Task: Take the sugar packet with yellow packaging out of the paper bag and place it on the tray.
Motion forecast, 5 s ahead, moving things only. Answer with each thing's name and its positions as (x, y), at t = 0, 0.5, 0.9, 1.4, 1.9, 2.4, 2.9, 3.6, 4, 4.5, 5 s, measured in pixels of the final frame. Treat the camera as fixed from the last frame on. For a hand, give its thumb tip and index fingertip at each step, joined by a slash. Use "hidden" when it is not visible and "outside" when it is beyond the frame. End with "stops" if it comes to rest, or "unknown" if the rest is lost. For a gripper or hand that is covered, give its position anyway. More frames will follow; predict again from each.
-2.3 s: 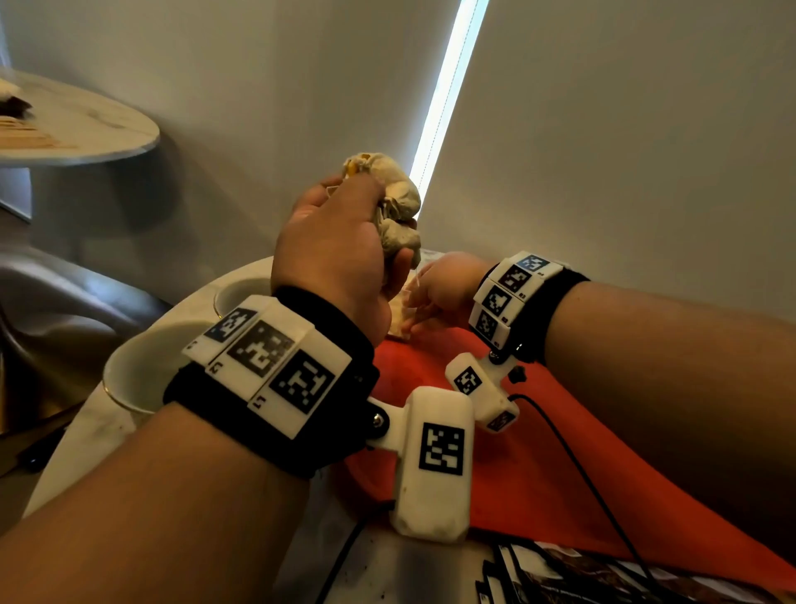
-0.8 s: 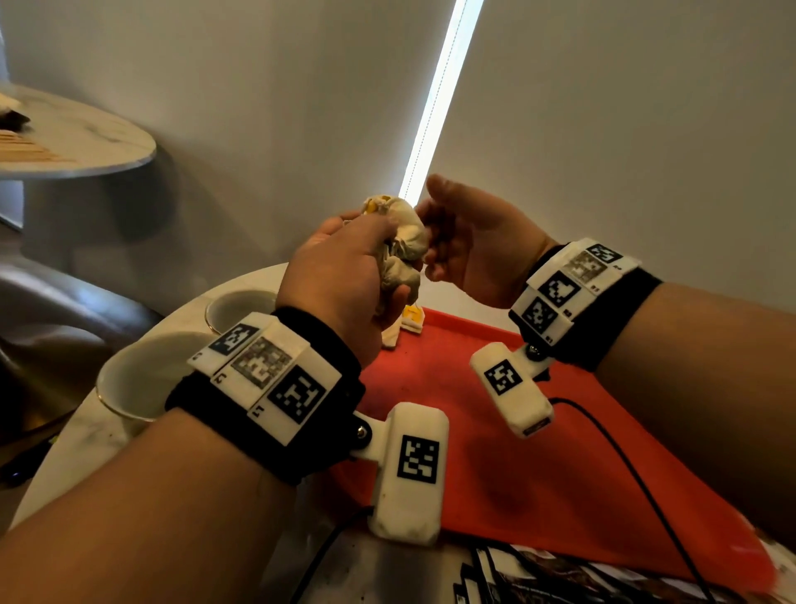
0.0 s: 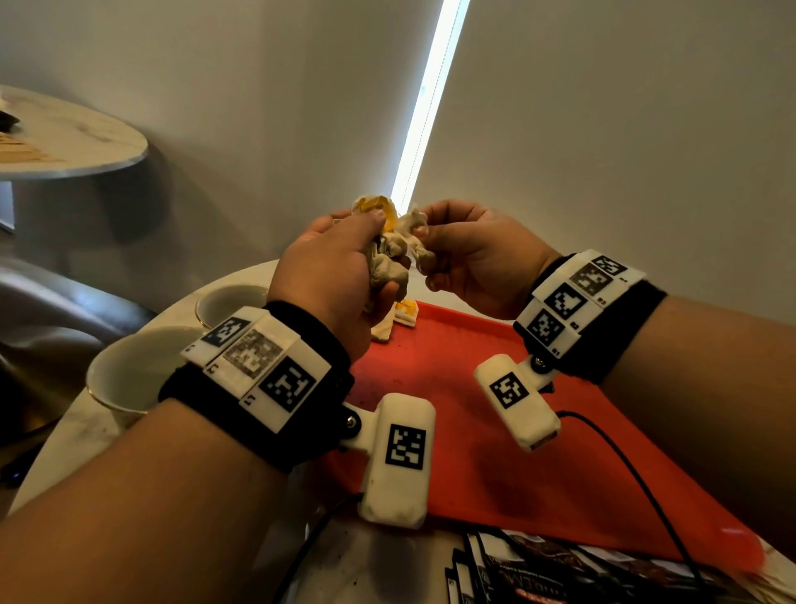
bunch of tea bags: (382, 240) (371, 230) (367, 231) (372, 228) (371, 230) (369, 211) (395, 243) (392, 261) (380, 241) stops
cream tea bag: (414, 237) (425, 262) (405, 326) (378, 332) (373, 334) (377, 333) stops
tea bag with yellow tag: hidden hidden hidden hidden hidden hidden hidden (403, 229) (431, 254) (420, 306) (408, 314)
left hand: (378, 209)/(381, 224) (358, 201)/(365, 216) (353, 200)/(361, 216) (357, 198)/(363, 215) (358, 200)/(366, 215) (346, 176)/(356, 190) (385, 206)/(390, 221) (389, 222)/(390, 223) (373, 214)/(371, 217) stops
right hand: (416, 238)/(411, 229) (425, 261)/(425, 248) (408, 322)/(406, 316) (380, 321)/(379, 322) (378, 309)/(372, 319) (373, 322)/(369, 331) (433, 194)/(425, 228) (411, 252)/(404, 241) (433, 261)/(431, 254) (435, 316)/(438, 312) (426, 317)/(422, 321)

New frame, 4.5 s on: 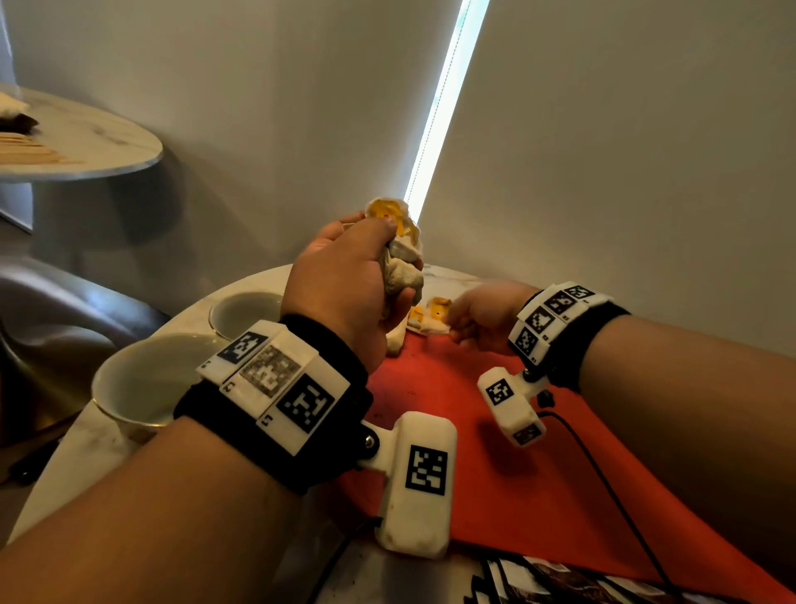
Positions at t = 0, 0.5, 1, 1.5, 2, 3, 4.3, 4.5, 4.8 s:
bunch of tea bags: (399, 247) (405, 250) (405, 251) (416, 256) (415, 279) (403, 260) (403, 256) (404, 257) (410, 259)
tea bag with yellow tag: (435, 315) (423, 322) (418, 322) (425, 328) (425, 328) (425, 328) hidden hidden hidden
tea bag with yellow tag: hidden hidden hidden hidden (431, 245) (467, 233) (419, 326) (418, 325) (424, 328)
left hand: (388, 220)/(389, 227) (390, 221)/(392, 226) (393, 222)/(394, 229) (409, 227)/(410, 238) (415, 229)/(422, 243) (390, 225)/(394, 226) (384, 223)/(389, 225) (386, 223)/(389, 226) (394, 230)/(396, 221)
right hand: (450, 325)/(454, 321) (441, 326)/(436, 329) (421, 316)/(415, 323) (450, 200)/(442, 238) (427, 244)/(428, 236) (471, 230)/(475, 220) (436, 313)/(431, 308) (434, 310)/(433, 312) (432, 281)/(440, 286)

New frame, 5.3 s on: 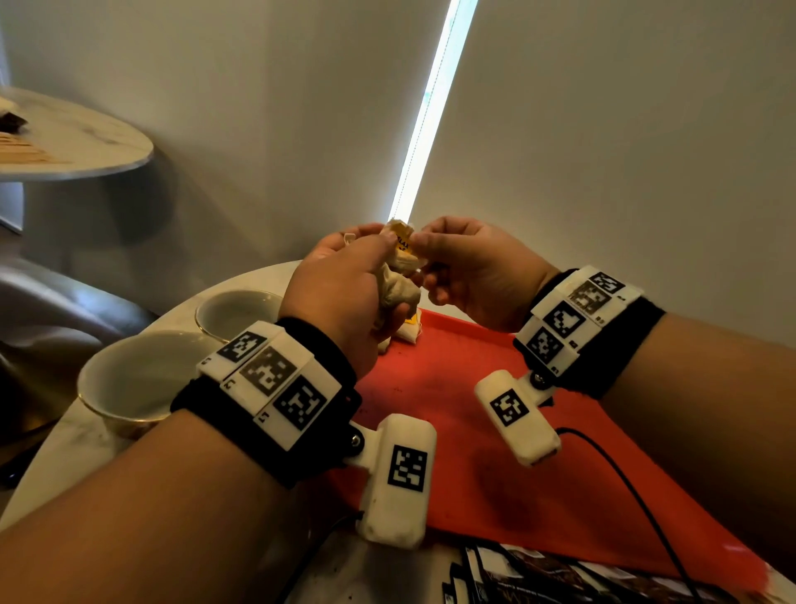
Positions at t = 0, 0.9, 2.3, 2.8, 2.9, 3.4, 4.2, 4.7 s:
bunch of tea bags: (397, 279) (397, 286) (382, 255) (386, 257) (387, 258) (389, 259) (394, 278) (392, 283)
tea bag with yellow tag: (403, 245) (414, 257) (444, 269) (411, 332) stops
tea bag with yellow tag: hidden hidden (388, 235) (388, 236) (388, 236) (389, 237) (411, 251) (420, 250)
left hand: (389, 230)/(392, 229) (395, 243)/(397, 243) (367, 224)/(367, 213) (371, 225)/(372, 215) (373, 226)/(372, 216) (372, 228)/(371, 217) (392, 234)/(396, 237) (388, 234)/(405, 257)
right hand: (410, 246)/(419, 249) (417, 258)/(423, 251) (455, 264)/(452, 253) (426, 329)/(417, 323) (423, 327)/(415, 321) (421, 322)/(416, 318) (414, 267)/(413, 271) (431, 260)/(431, 261)

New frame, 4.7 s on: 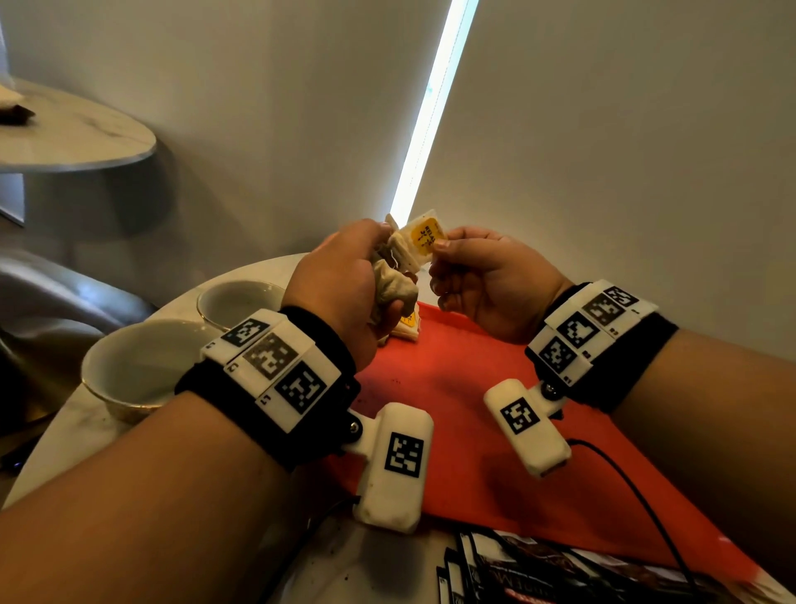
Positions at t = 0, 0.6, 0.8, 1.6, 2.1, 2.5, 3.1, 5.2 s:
bunch of tea bags: (392, 274) (383, 261) (384, 260) (385, 259) (394, 259) (396, 276) (399, 284) (382, 272)
tea bag with yellow tag: (419, 240) (429, 297) (414, 322) (406, 329) (406, 329) (406, 329) (406, 329) hidden
cream tea bag: hidden hidden hidden hidden hidden (398, 235) (401, 239) (409, 334)
left hand: (388, 225)/(405, 249) (373, 222)/(389, 248) (367, 219)/(385, 243) (375, 219)/(386, 219) (382, 229)/(399, 248) (394, 239)/(406, 247) (397, 245)/(402, 244) (371, 217)/(395, 233)
right hand: (430, 252)/(431, 253) (442, 296)/(441, 295) (428, 321)/(426, 319) (418, 301)/(423, 305) (407, 298)/(404, 304) (405, 253)/(403, 254) (411, 248)/(410, 250) (380, 295)/(385, 262)

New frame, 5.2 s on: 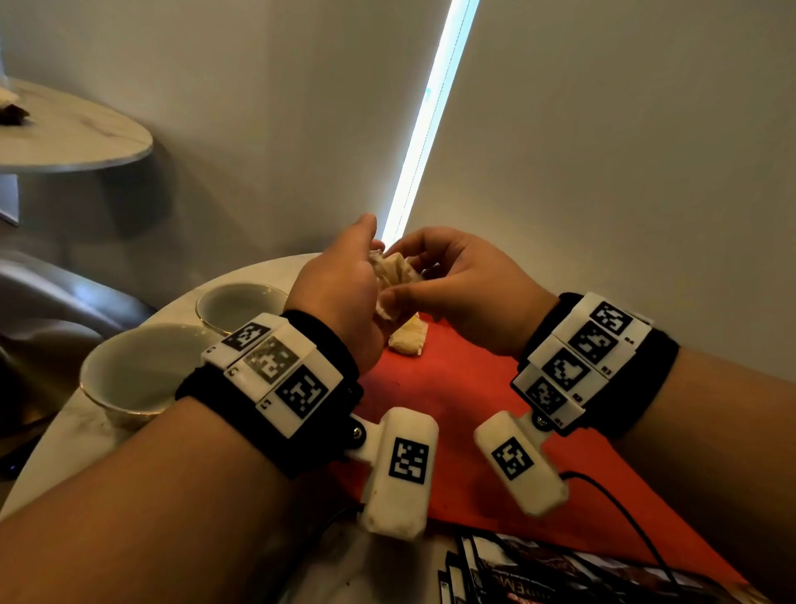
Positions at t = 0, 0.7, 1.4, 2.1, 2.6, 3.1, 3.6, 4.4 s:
bunch of tea bags: (382, 274) (391, 288) (384, 281) (379, 266) (381, 244) (395, 254) (390, 277) (387, 282)
cream tea bag: (398, 274) (431, 264) (419, 282) hidden hidden hidden hidden hidden
cream tea bag: hidden hidden hidden hidden hidden hidden (417, 275) (440, 322)
left hand: (372, 220)/(395, 235) (408, 276)/(398, 252) (396, 246)/(386, 236) (384, 245)/(364, 243) (379, 238)/(364, 215) (390, 239)/(376, 228) (405, 246)/(388, 249) (427, 284)/(403, 266)
right hand: (380, 297)/(385, 264) (432, 257)/(414, 263) (428, 279)/(428, 269) (393, 317)/(390, 316) (393, 328)/(383, 328) (424, 245)/(414, 266) (418, 277)/(424, 270) (430, 301)/(418, 289)

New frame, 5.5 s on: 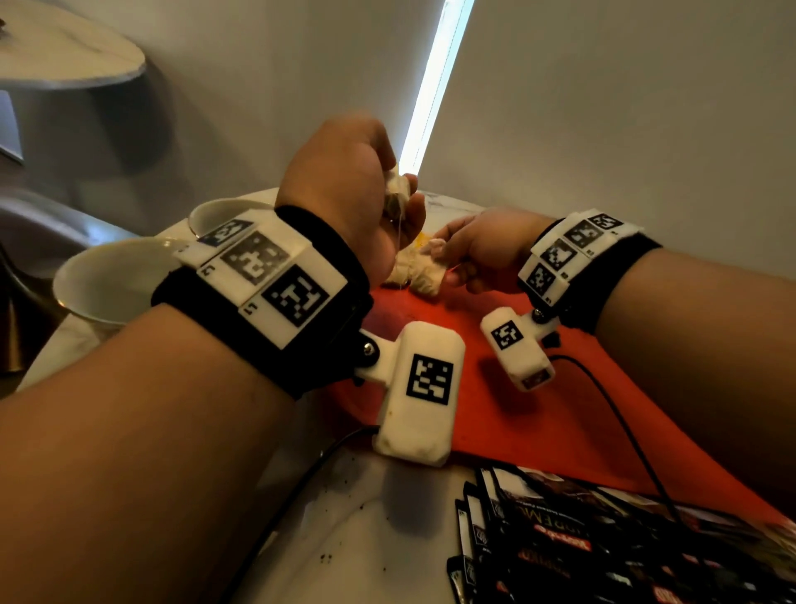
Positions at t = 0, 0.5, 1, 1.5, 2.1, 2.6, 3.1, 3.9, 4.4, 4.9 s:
bunch of tea bags: (396, 194) (402, 193) (410, 192) (415, 168) (413, 185) (385, 157) (336, 101) (335, 98) (328, 94) (432, 161)
cream tea bag: hidden hidden hidden hidden (458, 185) (458, 202) (451, 222) (420, 271) (425, 271) (431, 272)
right hand: (439, 260)/(426, 253) (441, 255)/(431, 247) (417, 249)/(414, 253) (455, 147)/(437, 152) (459, 211)/(450, 178) (455, 216)/(450, 208) (456, 221)/(451, 219) (421, 243)/(415, 230) (393, 277)/(380, 268) (488, 160)/(471, 185)

